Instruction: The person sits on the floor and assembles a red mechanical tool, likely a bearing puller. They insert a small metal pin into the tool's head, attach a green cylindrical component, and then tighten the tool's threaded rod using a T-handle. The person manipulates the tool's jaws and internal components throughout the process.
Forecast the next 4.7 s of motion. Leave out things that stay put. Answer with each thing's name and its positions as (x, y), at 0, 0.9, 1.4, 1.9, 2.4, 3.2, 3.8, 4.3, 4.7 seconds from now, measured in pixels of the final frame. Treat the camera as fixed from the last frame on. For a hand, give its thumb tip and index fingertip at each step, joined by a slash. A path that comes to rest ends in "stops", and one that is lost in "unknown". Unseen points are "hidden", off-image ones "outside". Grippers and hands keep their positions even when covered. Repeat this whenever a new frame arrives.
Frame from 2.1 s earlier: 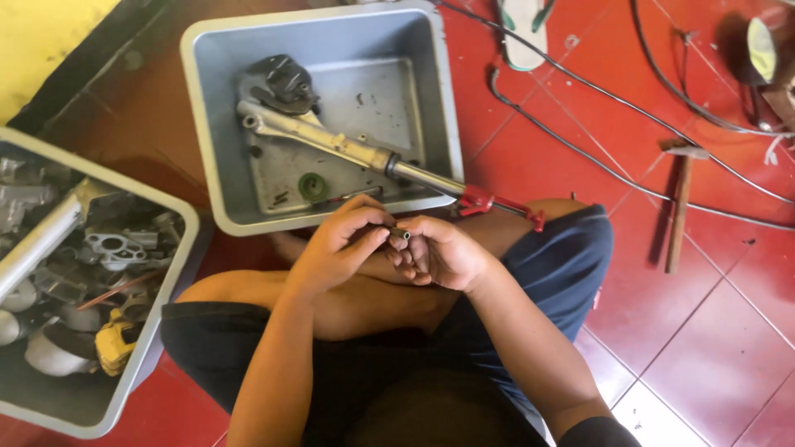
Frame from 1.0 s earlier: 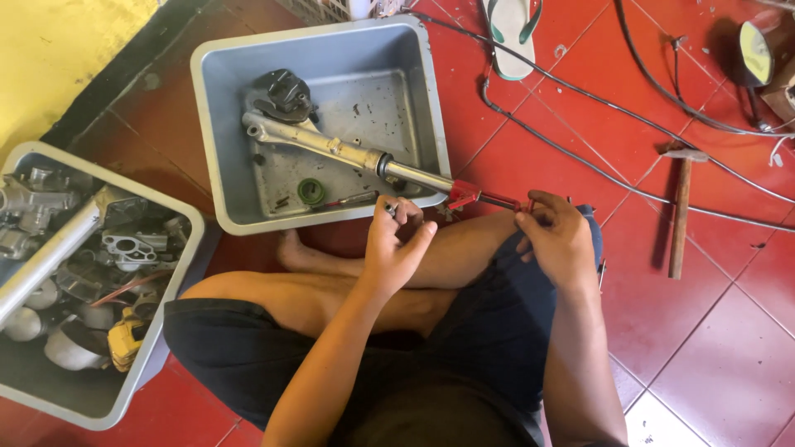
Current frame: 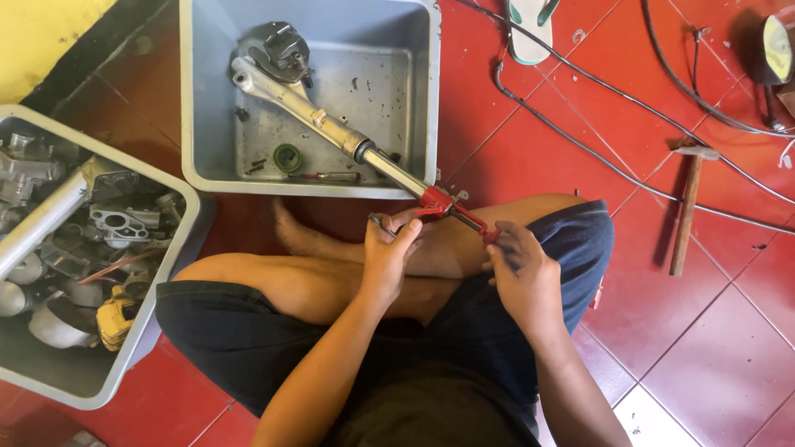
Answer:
red puller tool with T-handle: (457, 214) (447, 236) (434, 251) (432, 252) (437, 248) (432, 245) (377, 230) (337, 27) outside
silver motorcycle fork leg with black brake caliper: (333, 130) (331, 141) (325, 146) (325, 143) (327, 139) (320, 134) (289, 112) (338, 114) (322, 133)
small metal socket-like pin: (378, 222) (397, 223) (393, 229) (389, 235) (384, 241) hidden hidden hidden (212, 21)
mostly empty grey plastic tub: (311, 97) (312, 104) (313, 109) (311, 110) (311, 110) (312, 100) (312, 96) (266, 140) (278, 165)
left hand: (417, 220)/(390, 226) (416, 225)/(406, 224) (422, 249)/(394, 247) (404, 235)/(395, 266) (405, 240)/(406, 254) (395, 225)/(400, 195) (374, 151)/(358, 169) (376, 68)/(358, 49) (337, 71)/(272, 59)
right hand: (491, 249)/(498, 227) (453, 224)/(448, 221) (436, 260)/(435, 246) (441, 244)/(435, 253) (456, 251)/(452, 245) (443, 237)/(438, 236) (439, 268)/(415, 228) (346, 105)/outside (295, 52)/outside

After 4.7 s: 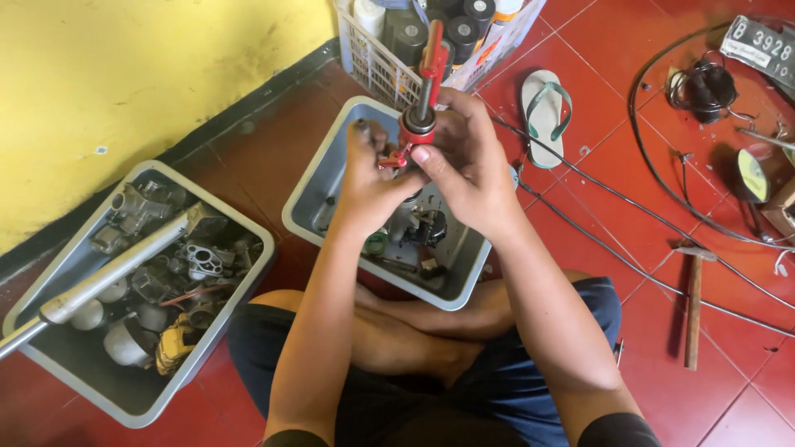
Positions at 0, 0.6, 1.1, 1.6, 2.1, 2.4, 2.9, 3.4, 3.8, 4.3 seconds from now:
red puller tool with T-handle: (425, 99) (417, 109) (417, 112) (423, 116) (440, 114) (411, 81) (412, 154) (438, 182) (466, 144) (424, 164)
silver motorcycle fork leg with black brake caliper: (410, 199) (405, 197) (404, 195) (406, 198) (417, 208) (411, 196) (397, 212) (400, 232) (402, 214) (399, 227)
small metal socket-like pin: (361, 127) (358, 119) (354, 109) (332, 132) (380, 176) (356, 160) (348, 189) (367, 158) (374, 157) (373, 163)
left hand: (428, 163)/(389, 151) (386, 163)/(418, 136) (374, 108)/(424, 71) (353, 123)/(399, 100) (428, 171)/(417, 155) (370, 132)/(393, 138) (369, 166)/(396, 183) (385, 149)/(408, 187) (449, 177)/(427, 125) (434, 165)/(419, 201)
right hand: (417, 149)/(434, 92) (404, 163)/(420, 116) (409, 172)/(436, 121) (407, 169)/(437, 121) (438, 164)/(453, 118) (444, 165)/(442, 106) (420, 219)/(427, 147) (480, 169)/(450, 167) (523, 173)/(558, 147) (478, 226)/(494, 193)

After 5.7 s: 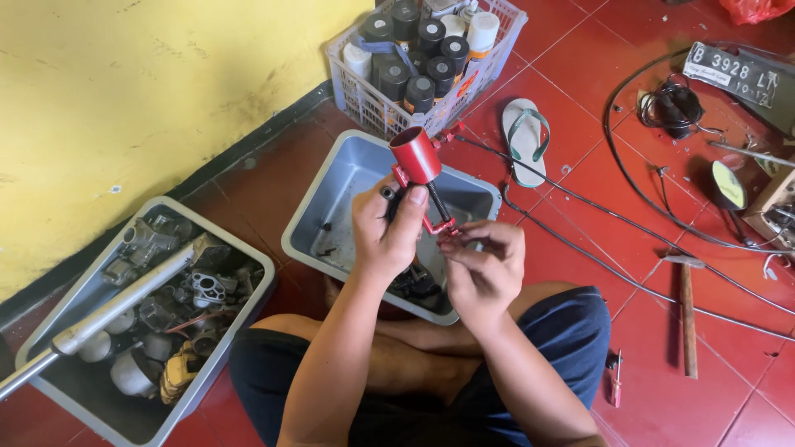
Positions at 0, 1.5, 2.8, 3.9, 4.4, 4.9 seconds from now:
small metal socket-like pin: (388, 192) (393, 196) (394, 194) (391, 198) (404, 197) (389, 197)
left hand: (421, 185)/(427, 207) (427, 184)/(433, 210) (428, 185)/(434, 208) (427, 188)/(432, 213) (445, 193)/(445, 219) (427, 188)/(430, 214)
right hand: (441, 235)/(441, 248) (451, 252)/(435, 261) (443, 261)/(425, 243) (476, 241)/(442, 240) (516, 245)/(457, 222) (441, 252)/(498, 208)

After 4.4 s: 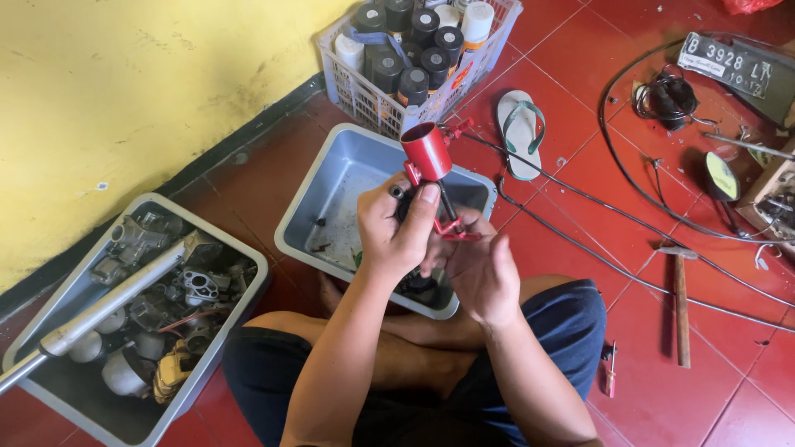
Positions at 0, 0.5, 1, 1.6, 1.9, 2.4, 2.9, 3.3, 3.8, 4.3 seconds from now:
red puller tool with T-handle: (434, 176) (422, 176) stops
small metal socket-like pin: (396, 191) (381, 191) stops
left hand: (439, 186)/(439, 213) (419, 182)/(423, 208) (418, 179)/(423, 205) (413, 175)/(420, 201) (418, 176)/(425, 203) (420, 178)/(425, 203) (414, 176)/(422, 201) (414, 178)/(422, 203) (420, 182)/(427, 203) (419, 180)/(422, 209)
right hand: (512, 239)/(452, 215) (436, 247)/(493, 201) (434, 253)/(424, 232) (477, 219)/(456, 222) (451, 256)/(436, 246) (439, 263)/(429, 249) (472, 256)/(455, 234) (456, 248)/(438, 225) (447, 247)/(457, 233) (445, 248)/(436, 222)

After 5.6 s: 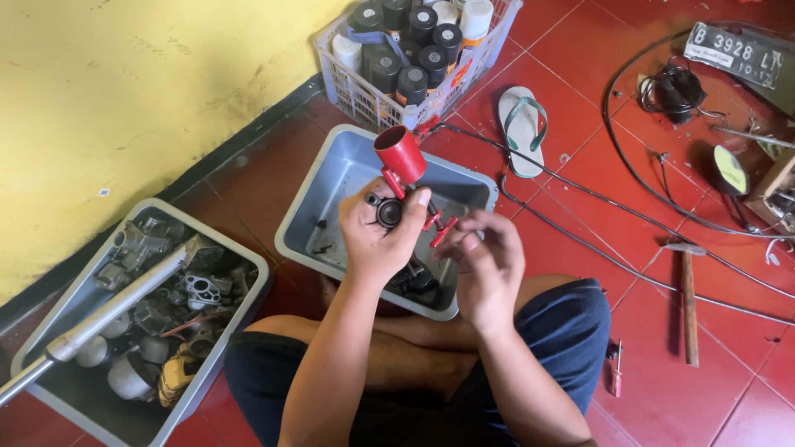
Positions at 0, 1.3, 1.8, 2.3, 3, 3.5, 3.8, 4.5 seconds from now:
red puller tool with T-handle: (409, 178) (419, 186) (423, 188) (427, 191) (432, 193) (428, 181) (436, 189) (431, 199)
small metal socket-like pin: (373, 199) (377, 204) (382, 207) (382, 205) (390, 207) (395, 207) (392, 206) (379, 206)
left hand: (426, 189)/(419, 207) (429, 198)/(418, 219) (436, 201)/(425, 220) (438, 209)/(425, 234) (438, 205)/(426, 226) (443, 196)/(421, 207) (435, 195)/(420, 209) (425, 201)/(413, 222)
right hand: (474, 235)/(473, 219) (462, 232)/(434, 259) (421, 300)/(431, 233) (441, 250)/(424, 245) (444, 254)/(444, 266) (447, 248)/(461, 240) (448, 245)/(462, 240) (452, 256)/(443, 268)

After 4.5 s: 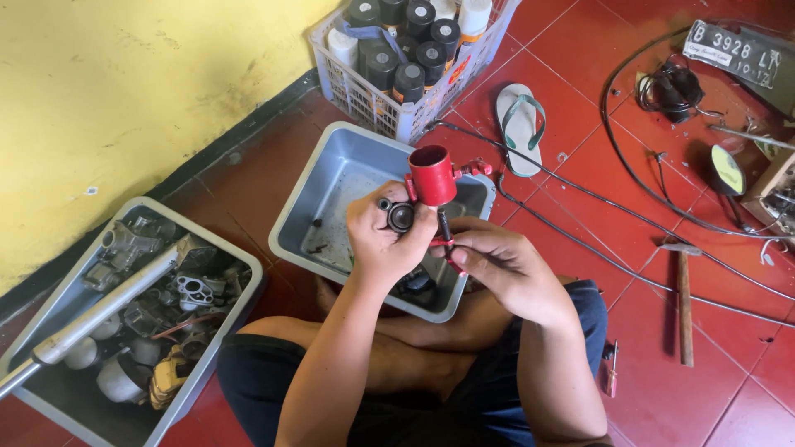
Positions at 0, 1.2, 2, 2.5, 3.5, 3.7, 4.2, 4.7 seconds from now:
red puller tool with T-handle: (436, 196) (429, 177) (438, 156) (472, 152) (443, 155) (495, 96) (425, 114) (426, 113)
silver motorcycle fork leg with black brake caliper: (405, 240) (398, 233) (400, 232) (395, 234) (392, 231) stops
small metal socket-like pin: (384, 204) (376, 180) (378, 175) (393, 175) (357, 151) (366, 158) hidden hidden
left hand: (431, 198)/(419, 220) (419, 180)/(408, 203) (395, 165)/(412, 167) (416, 156)/(412, 135) (385, 131)/(386, 118) (393, 138)/(380, 147) (420, 138)/(414, 119) (425, 144)/(419, 115)
right hand: (457, 255)/(447, 266) (450, 228)/(446, 241) (465, 198)/(456, 189) (493, 168)/(495, 151) (461, 149)/(466, 119) (542, 72)/(557, 40) (460, 92)/(461, 34) (411, 140)/(427, 60)

